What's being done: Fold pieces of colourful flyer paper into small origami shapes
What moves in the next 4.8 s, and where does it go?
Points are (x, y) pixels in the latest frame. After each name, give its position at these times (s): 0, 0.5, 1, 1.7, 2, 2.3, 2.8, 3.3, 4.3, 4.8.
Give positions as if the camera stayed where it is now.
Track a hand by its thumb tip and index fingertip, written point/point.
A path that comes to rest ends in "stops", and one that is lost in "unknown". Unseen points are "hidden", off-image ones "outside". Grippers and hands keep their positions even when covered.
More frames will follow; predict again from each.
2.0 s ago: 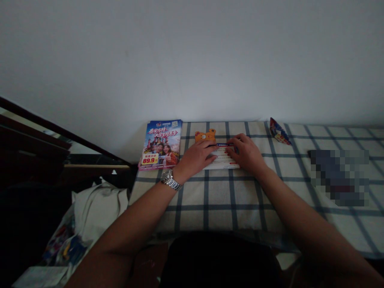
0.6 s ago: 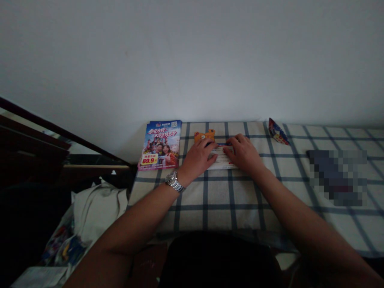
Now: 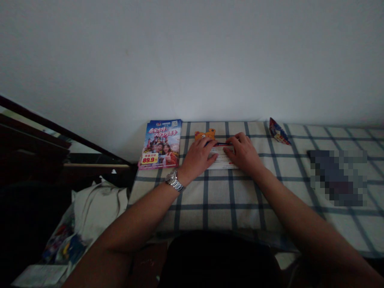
right hand: (225, 148)/(226, 144) (229, 146)/(226, 144) (229, 146)/(226, 145) (231, 146)/(227, 144) (231, 145)/(227, 143) stops

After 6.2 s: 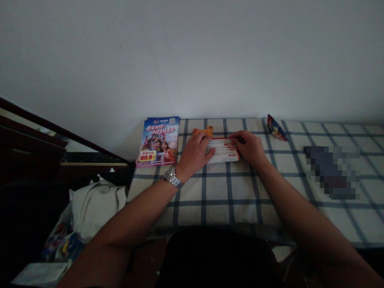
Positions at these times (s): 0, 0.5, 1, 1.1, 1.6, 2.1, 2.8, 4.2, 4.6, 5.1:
right hand: (233, 140)/(230, 139) (230, 141)/(227, 140) (230, 142)/(227, 141) (229, 142)/(227, 141) (230, 142)/(227, 141) (230, 142)/(228, 141) (228, 141)/(226, 140) (226, 146)/(225, 140) stops

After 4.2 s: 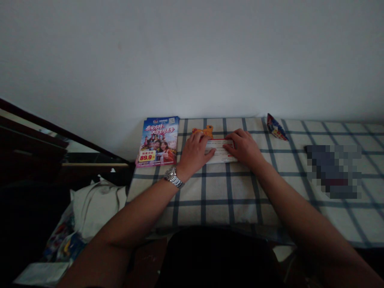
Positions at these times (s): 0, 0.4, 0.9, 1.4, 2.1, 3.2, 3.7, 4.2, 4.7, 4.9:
left hand: (214, 149)/(211, 140) (214, 149)/(213, 140) (214, 149)/(213, 142) (215, 149)/(214, 144) (215, 150)/(214, 146) (215, 150)/(216, 144) (215, 150)/(216, 144) (215, 149)/(216, 144) (220, 155)/(216, 145) (219, 155)/(216, 144)
right hand: (226, 145)/(225, 139) (226, 145)/(225, 140) (225, 145)/(224, 140) (225, 145)/(222, 145) (218, 157)/(223, 146) (218, 156)/(222, 145) (218, 160)/(221, 145) stops

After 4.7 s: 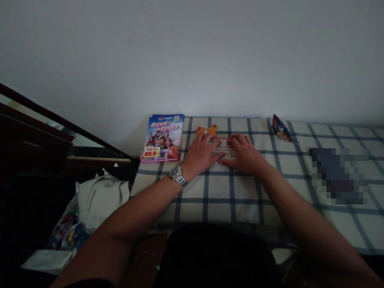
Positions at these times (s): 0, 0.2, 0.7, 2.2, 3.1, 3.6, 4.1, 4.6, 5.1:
left hand: (223, 154)/(220, 144) (223, 154)/(220, 143) (223, 154)/(220, 143) (220, 161)/(222, 143) (216, 161)/(221, 142) (216, 162)/(221, 141) (218, 156)/(219, 141) (213, 147)/(215, 143) (214, 152)/(221, 145)
right hand: (221, 161)/(225, 144) (221, 161)/(224, 144) (221, 161)/(224, 144) (224, 161)/(225, 144) (226, 161)/(226, 144) (226, 161)/(225, 145) (227, 159)/(224, 144) (229, 154)/(226, 144) (232, 155)/(222, 146)

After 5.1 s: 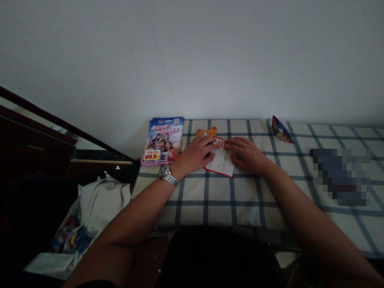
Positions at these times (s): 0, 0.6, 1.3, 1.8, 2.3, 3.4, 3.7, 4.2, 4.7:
right hand: (232, 157)/(222, 148) (230, 155)/(224, 147) (230, 156)/(225, 149) (230, 156)/(226, 150) (230, 156)/(226, 150) (234, 147)/(230, 138) (237, 146)/(233, 140) (238, 154)/(234, 147) (239, 157)/(234, 147)

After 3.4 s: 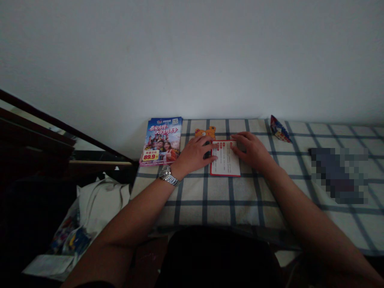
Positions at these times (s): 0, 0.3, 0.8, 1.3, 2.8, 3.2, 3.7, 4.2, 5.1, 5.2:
red-bordered white flyer sheet: (225, 158) (225, 158) (226, 158) (225, 158) (219, 153) stops
left hand: (216, 158)/(219, 147) (216, 157)/(219, 147) (216, 158)/(219, 147) (217, 157)/(219, 147) (227, 171)/(232, 164) (227, 172)/(232, 164) (228, 172)/(233, 162) (227, 172)/(233, 162) (229, 170)/(233, 158) (229, 170)/(233, 158)
right hand: (233, 147)/(229, 138) (235, 146)/(232, 139) (237, 153)/(233, 147) (238, 157)/(233, 147) (232, 151)/(228, 145) (232, 151)/(228, 145) (232, 151)/(228, 146) (232, 151)/(228, 146) (233, 150)/(232, 149) (233, 149)/(231, 149)

